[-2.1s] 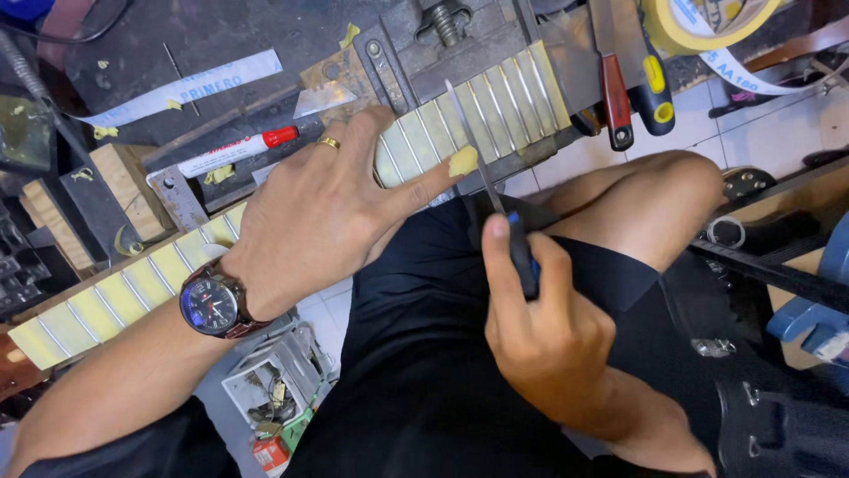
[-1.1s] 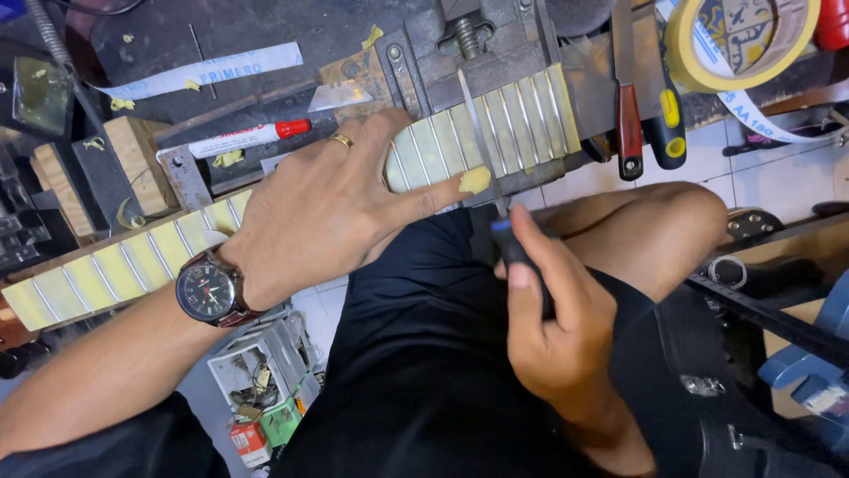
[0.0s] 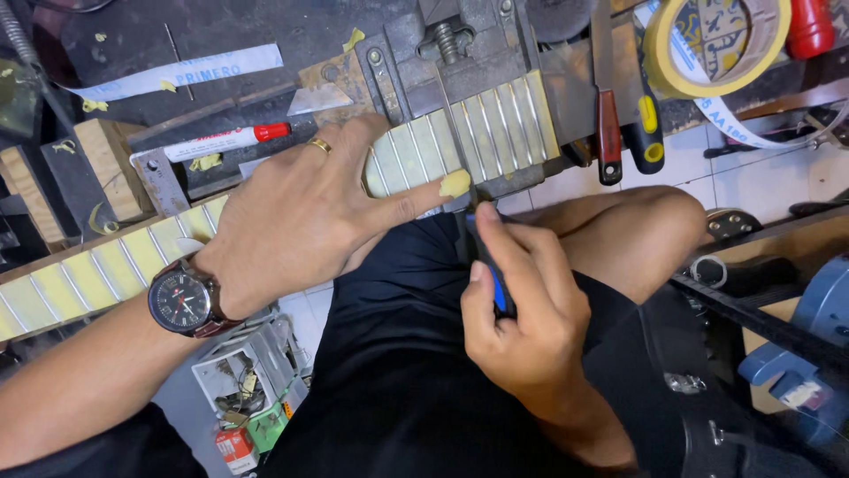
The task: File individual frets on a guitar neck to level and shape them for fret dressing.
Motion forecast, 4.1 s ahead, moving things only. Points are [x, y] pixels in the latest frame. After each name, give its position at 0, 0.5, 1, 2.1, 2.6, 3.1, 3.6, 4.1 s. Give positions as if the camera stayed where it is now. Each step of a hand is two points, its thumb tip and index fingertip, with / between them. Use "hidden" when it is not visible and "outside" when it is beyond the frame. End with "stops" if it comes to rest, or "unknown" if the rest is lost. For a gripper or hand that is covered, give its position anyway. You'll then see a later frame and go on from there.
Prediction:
thin metal file with black and blue handle: [475, 203] [490, 213] [474, 196] [511, 288] [499, 269] [482, 204] [473, 180] [493, 236]
left hand: [386, 182]/[458, 181] [393, 188]/[454, 177] [391, 184]/[457, 174] [372, 182]/[448, 177] [372, 175]/[448, 170] [366, 180]/[463, 180] [396, 188]/[454, 178] [360, 194]/[449, 176]
right hand: [488, 258]/[484, 212] [506, 271]/[508, 223] [490, 257]/[486, 203] [525, 342]/[530, 299] [513, 323]/[517, 283] [495, 265]/[500, 214] [492, 241]/[493, 183] [507, 302]/[518, 250]

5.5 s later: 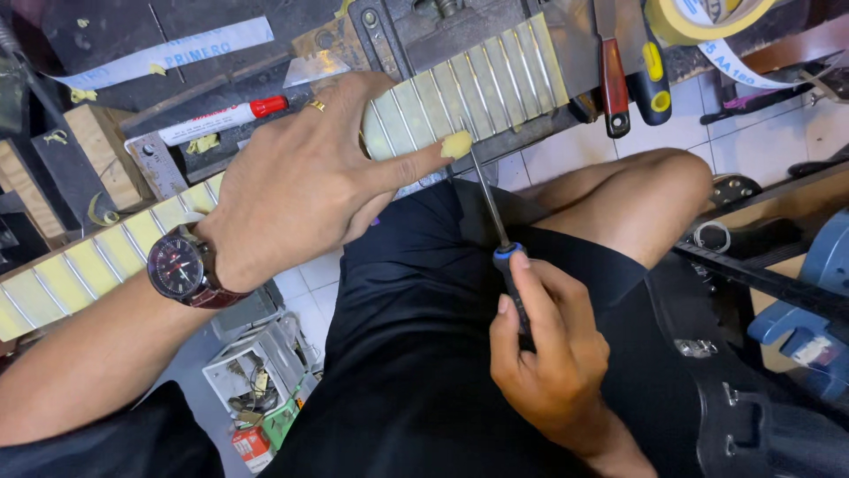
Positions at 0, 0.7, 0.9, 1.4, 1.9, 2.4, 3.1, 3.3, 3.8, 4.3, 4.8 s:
thin metal file with black and blue handle: [503, 238] [509, 231] [492, 172] [477, 141] [473, 144] [493, 188] [485, 163] [492, 197] [476, 151] [482, 158] [502, 205]
left hand: [389, 163]/[452, 139] [400, 147]/[460, 124] [397, 145]/[458, 131] [382, 144]/[450, 127] [397, 149]/[445, 124] [392, 147]/[460, 117] [397, 150]/[452, 129] [418, 160]/[468, 132] [407, 155]/[456, 133] [389, 154]/[455, 132] [383, 146]/[464, 121]
right hand: [515, 292]/[519, 256] [524, 289]/[526, 251] [507, 234]/[504, 187] [498, 204]/[491, 146] [495, 221]/[484, 163] [515, 244]/[501, 207] [507, 226]/[499, 178] [520, 246]/[496, 213] [498, 218]/[491, 167] [499, 226]/[476, 189] [517, 261]/[512, 223]

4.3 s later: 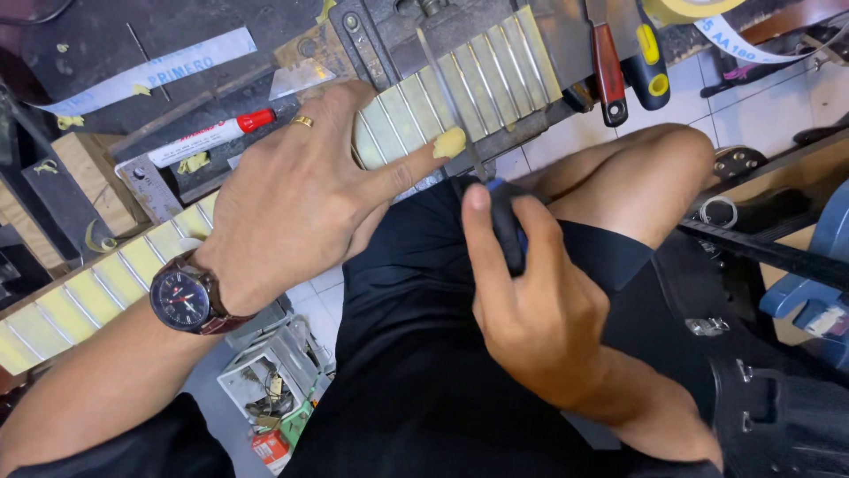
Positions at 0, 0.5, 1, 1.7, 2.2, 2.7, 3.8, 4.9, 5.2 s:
thin metal file with black and blue handle: [478, 162] [502, 208] [501, 226] [485, 165] [514, 210] [499, 191] [481, 154] [476, 131] [507, 208]
left hand: [382, 162]/[448, 136] [375, 154]/[457, 124] [405, 167]/[450, 134] [385, 153]/[461, 128] [359, 151]/[462, 139] [350, 142]/[463, 139] [369, 156]/[461, 137] [404, 153]/[451, 131] [369, 148]/[450, 131]
right hand: [500, 231]/[474, 194] [520, 264]/[513, 227] [524, 282]/[498, 252] [511, 225]/[495, 185] [543, 272]/[543, 215] [519, 252]/[520, 199] [505, 217]/[495, 172] [503, 205]/[498, 145] [525, 271]/[528, 226]

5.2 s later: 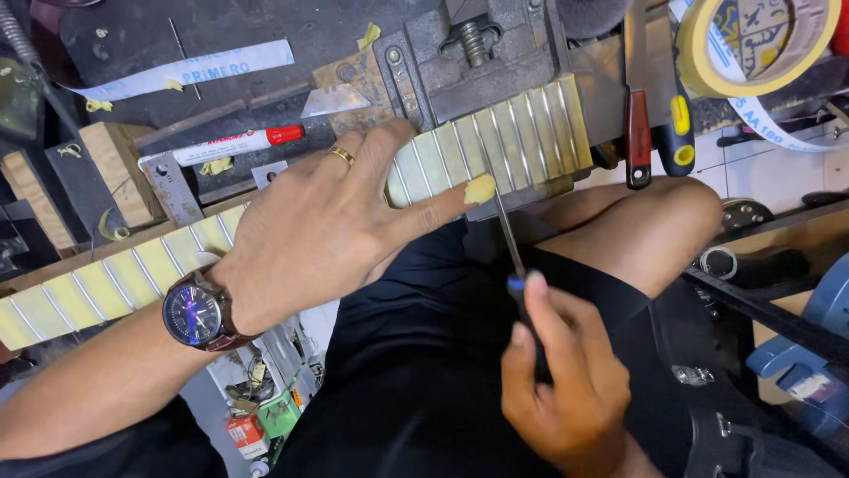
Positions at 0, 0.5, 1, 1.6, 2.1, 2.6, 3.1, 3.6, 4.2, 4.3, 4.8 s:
thin metal file with black and blue handle: [516, 262] [517, 251] [508, 220] [510, 188] [503, 206] [495, 178] [577, 245] [527, 271] [526, 291] [516, 254] [530, 254]
left hand: [389, 183]/[471, 179] [414, 192]/[469, 177] [391, 182]/[465, 185] [431, 198]/[487, 180] [378, 180]/[485, 184] [425, 192]/[479, 172] [431, 195]/[475, 119] [428, 191]/[480, 171] [391, 179]/[473, 166] [387, 178]/[470, 167] [422, 188]/[463, 181]
right hand: [526, 326]/[535, 283] [534, 320]/[542, 265] [526, 292]/[533, 231] [534, 260]/[541, 197] [523, 275]/[521, 213] [519, 247]/[515, 183] [585, 315]/[602, 258] [541, 336]/[554, 282] [533, 351]/[544, 307] [526, 321]/[531, 274] [550, 326]/[557, 266]

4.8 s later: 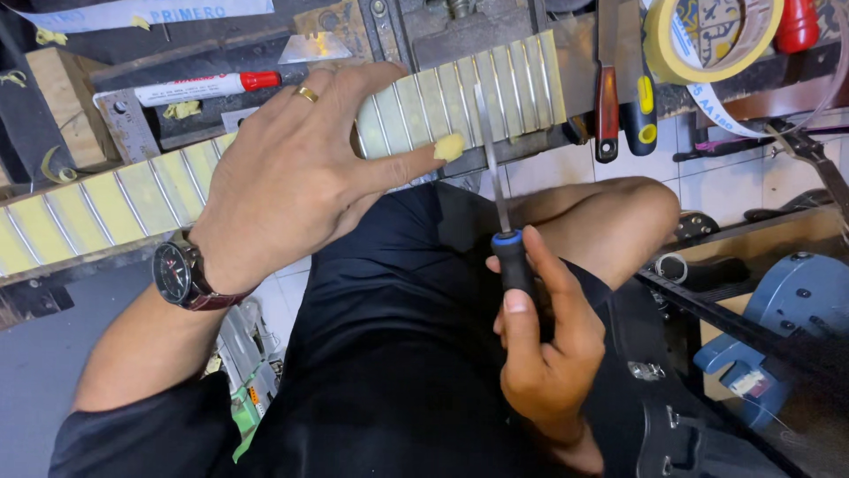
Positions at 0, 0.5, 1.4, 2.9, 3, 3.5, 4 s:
thin metal file with black and blue handle: [504, 222] [483, 176] [494, 261] [467, 146] [480, 197] [493, 228] [486, 190]
left hand: [403, 150]/[444, 143] [381, 136]/[457, 136] [371, 130]/[464, 130] [382, 134]/[432, 123] [375, 135]/[434, 117] [366, 134]/[445, 128] [370, 144]/[443, 125]
right hand: [521, 291]/[529, 235] [497, 244]/[501, 189] [497, 311]/[493, 285] [490, 213]/[462, 163] [498, 284]/[474, 220] [491, 293]/[504, 249] [492, 256]/[502, 205]

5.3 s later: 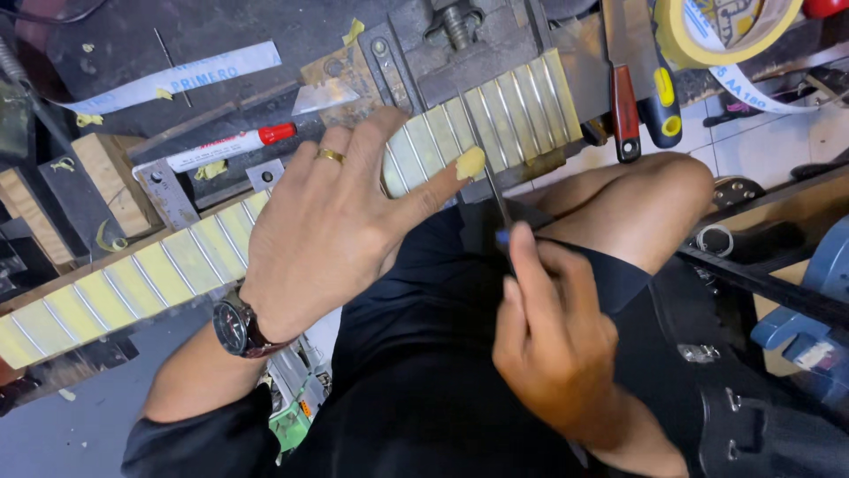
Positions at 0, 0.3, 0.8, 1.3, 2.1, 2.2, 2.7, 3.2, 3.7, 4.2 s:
thin metal file with black and blue handle: [504, 219] [545, 229] [525, 265] [499, 195] [529, 282] [518, 244] [505, 187] [495, 166] [657, 302] [602, 268]
left hand: [383, 174]/[457, 157] [382, 173]/[453, 166] [384, 171]/[483, 165] [386, 166]/[474, 163] [370, 171]/[477, 169] [373, 180]/[470, 168] [388, 174]/[466, 150] [429, 187]/[465, 145] [439, 194]/[421, 152] [438, 193]/[416, 144]
right hand: [517, 281]/[520, 235] [580, 295]/[584, 236] [544, 317]/[540, 275] [519, 256]/[511, 201] [540, 336]/[547, 297] [534, 306]/[536, 255] [528, 255]/[528, 193] [525, 236]/[521, 168] [631, 338]/[683, 312] [594, 322]/[626, 278]

